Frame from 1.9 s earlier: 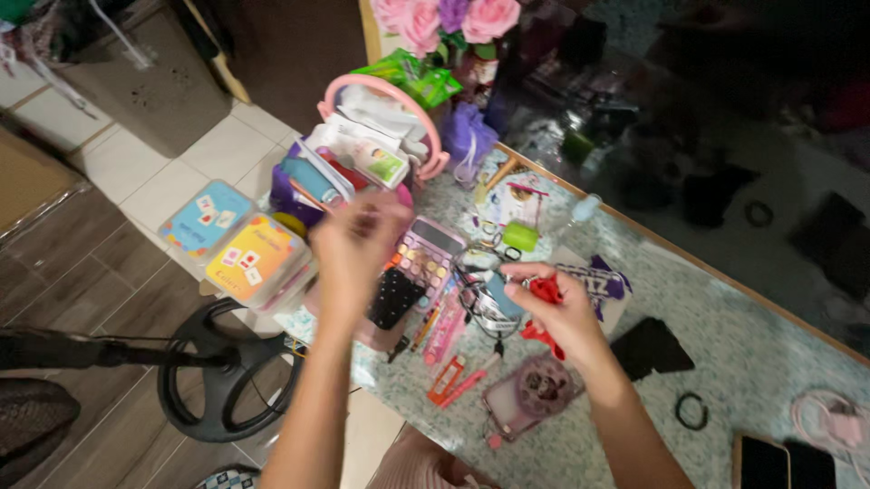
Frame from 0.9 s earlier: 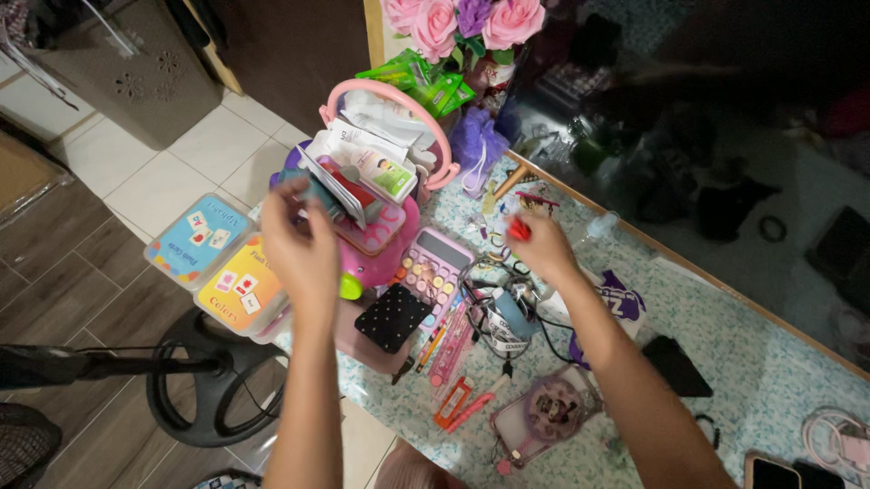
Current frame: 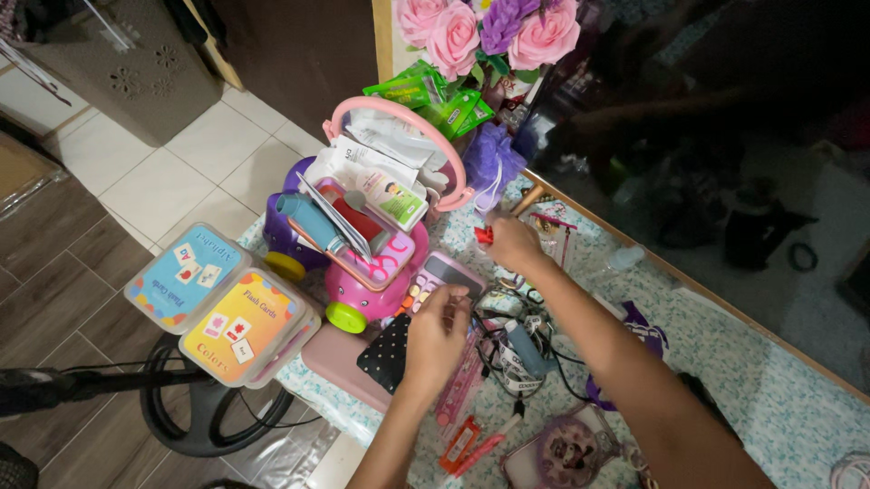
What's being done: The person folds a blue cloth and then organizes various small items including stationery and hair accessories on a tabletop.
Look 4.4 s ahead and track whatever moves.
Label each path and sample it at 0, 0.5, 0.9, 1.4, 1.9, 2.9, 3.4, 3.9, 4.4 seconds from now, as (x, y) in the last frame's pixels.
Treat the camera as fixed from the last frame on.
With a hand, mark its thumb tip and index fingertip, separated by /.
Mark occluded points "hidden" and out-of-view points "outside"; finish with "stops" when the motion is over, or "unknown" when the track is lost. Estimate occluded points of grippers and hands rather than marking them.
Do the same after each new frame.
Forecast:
red hair bow: (484, 236) (468, 244) (524, 197) (501, 240) (509, 254) (498, 264) (507, 247) (504, 246) (479, 253)
left hand: (464, 303)/(464, 292) (453, 303)/(455, 290) (456, 304)/(456, 292) (467, 306)/(466, 297) (482, 272)/(486, 262) (491, 287)/(498, 272) (486, 308)/(493, 288) (485, 308)/(481, 302) (467, 319)/(466, 315)
right hand: (482, 245)/(489, 225) (467, 256)/(470, 243) (520, 209)/(519, 201) (498, 259)/(503, 241) (516, 264)/(502, 248) (510, 266)/(509, 258) (505, 262)/(505, 243) (502, 264)/(507, 254) (492, 264)/(489, 254)

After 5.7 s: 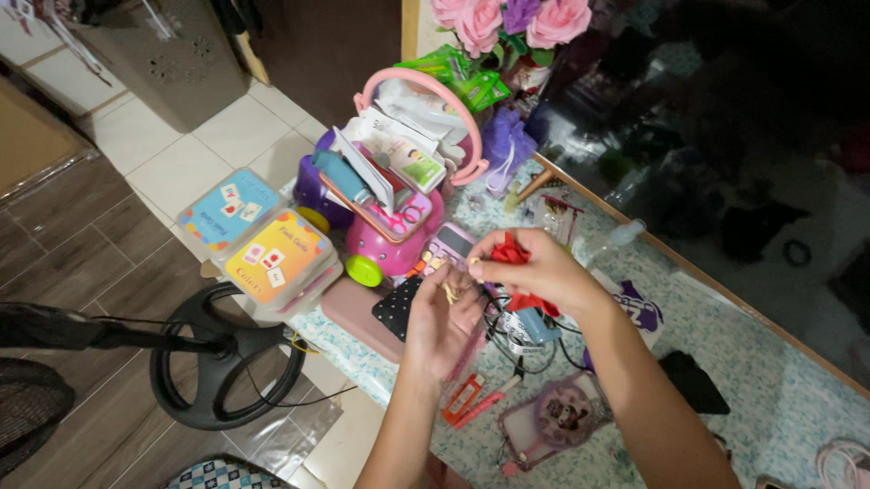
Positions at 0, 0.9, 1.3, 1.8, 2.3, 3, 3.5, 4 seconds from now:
red hair bow: (519, 272) (523, 264) (520, 267) (695, 375) outside outside outside outside
clear pink cartoon phone case: (557, 420) (557, 420) (557, 420) (557, 420) (557, 420) (573, 411) (559, 409) (546, 412)
bunch of small hair ties: (450, 291) hidden hidden (523, 308) (617, 430) (625, 449) stops
left hand: (442, 266)/(457, 270) (494, 235)/(494, 224) (497, 249)/(497, 243) (542, 291)/(541, 298) (631, 437)/(630, 416) (580, 463)/(568, 408) (567, 462)/(554, 419) (545, 443)/(535, 427)
right hand: (474, 269)/(475, 266) (537, 267)/(534, 261) (535, 271)/(532, 270) (659, 343)/(664, 340) (661, 474)/(662, 465) outside/(712, 450) (708, 486)/(736, 455) (633, 404)/(639, 373)

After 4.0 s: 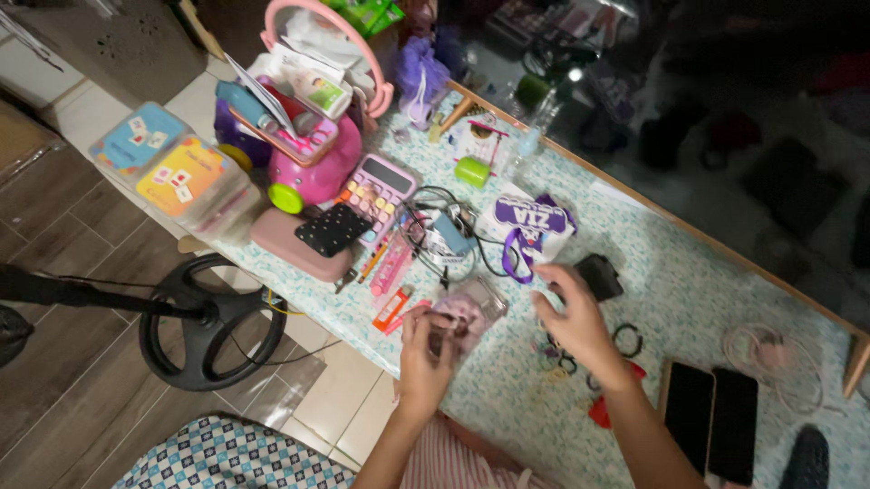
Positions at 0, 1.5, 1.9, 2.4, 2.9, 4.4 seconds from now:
pink calculator: (374, 196) (373, 211) (360, 208) (399, 223) (480, 212) (396, 434)
clear pink cartoon phone case: (465, 315) (452, 328) stops
left hand: (457, 336)/(447, 323) (412, 208)/(422, 188) (410, 218)/(409, 194) (424, 217)/(415, 195) (371, 380)/(364, 387) (309, 448)/(347, 443)
right hand: (531, 293)/(535, 265) (455, 226)/(448, 193) (431, 218)/(416, 193) (439, 227)/(422, 221) (492, 235)/(489, 218) (417, 452)/(404, 443)

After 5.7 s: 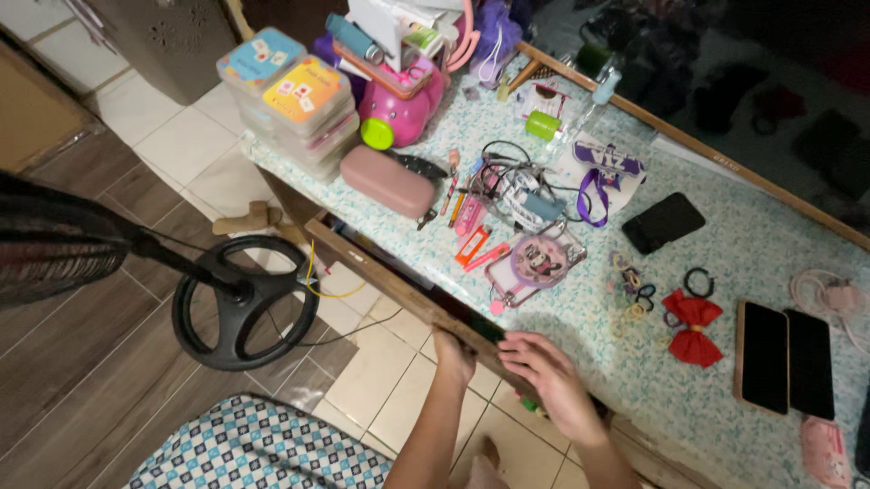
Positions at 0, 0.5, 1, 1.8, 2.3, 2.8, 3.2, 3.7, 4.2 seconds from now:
black polka-dot pouch: (420, 166) (420, 166) (420, 166) (376, 162) (378, 150) (377, 149) (376, 154) (377, 150) (376, 145)
left hand: (430, 315)/(455, 304) (442, 294)/(439, 289) (422, 200)/(393, 174) (358, 179)/(357, 161) (381, 181)/(377, 147) (391, 177)/(391, 149) (385, 186)/(385, 160) (387, 187)/(389, 160) (401, 176)/(400, 150)
right hand: (526, 349)/(511, 337) (587, 297)/(567, 292) (534, 240)/(521, 239) (486, 200)/(476, 193) (465, 158)/(459, 150) (430, 164)/(422, 157) (432, 165)/(422, 159) (453, 172)/(455, 168) (468, 147)/(467, 144)

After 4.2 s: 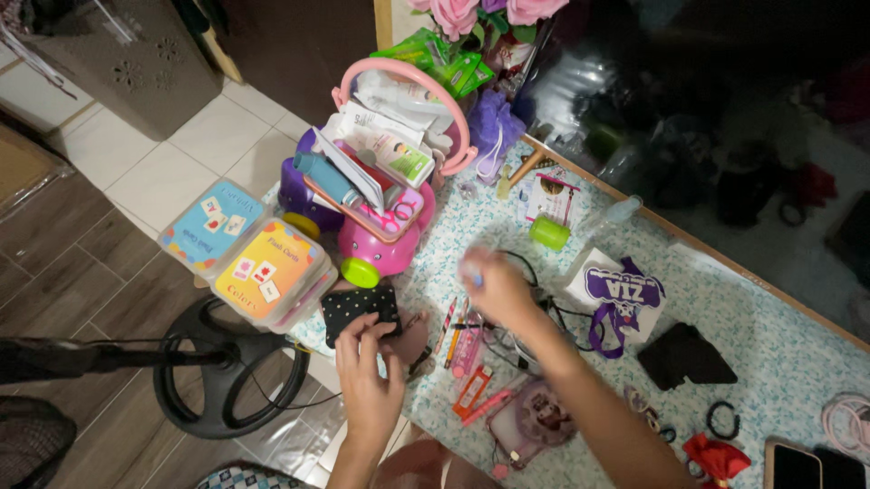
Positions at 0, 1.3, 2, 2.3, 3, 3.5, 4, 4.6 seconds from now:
purple bath pouf: (495, 125) (495, 125) (532, 187) (498, 232) (490, 155) stops
lavender plastic gadget: (488, 163) (488, 163) (503, 224) (501, 268) (463, 282) (468, 278) (580, 313) outside
left hand: (389, 354)/(387, 327) (405, 330)/(404, 306) (502, 254)/(482, 201) (509, 289)/(490, 249) (488, 301)/(464, 271) (490, 295)/(467, 262) (604, 352)/(568, 309) (683, 416)/(684, 397)
right hand: (466, 279)/(465, 274) (483, 178)/(500, 158) (523, 233)/(526, 223) (532, 248)/(522, 252) (509, 115)/(501, 116) (525, 148)/(515, 135) (587, 317)/(592, 282) outside

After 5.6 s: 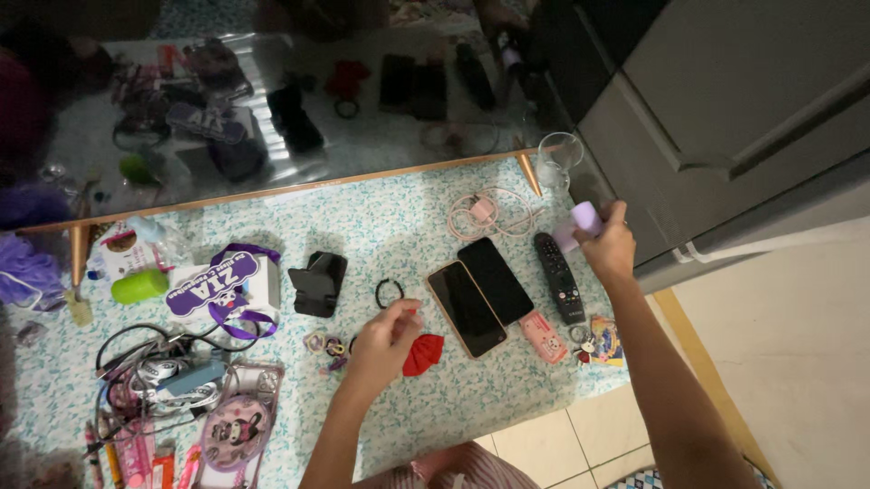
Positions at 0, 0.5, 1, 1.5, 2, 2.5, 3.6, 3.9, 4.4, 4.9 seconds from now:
gold pill blister pack: hidden hidden hidden hidden hidden hidden (45, 313) (38, 319) (27, 329) (9, 329)
small white and blue packet: hidden hidden hidden hidden hidden hidden (131, 279) (137, 286) (128, 289) (41, 334)
left hand: (419, 320)/(417, 307) (398, 314)/(401, 297) (122, 354)/(105, 345) (32, 415)/(25, 403) (52, 400)/(42, 386) (62, 395)/(56, 381) (84, 344)/(46, 326) (72, 346)/(35, 328) (106, 322)/(80, 318) (35, 348)/(36, 351)
right hand: (575, 232)/(606, 208) (522, 228)/(536, 214) (144, 318)/(134, 295) (129, 256)/(133, 238) (123, 261)/(129, 245) (140, 252)/(138, 222) (139, 292)/(118, 267) (146, 298)/(128, 280) (134, 302)/(130, 290) (150, 235)/(146, 227)

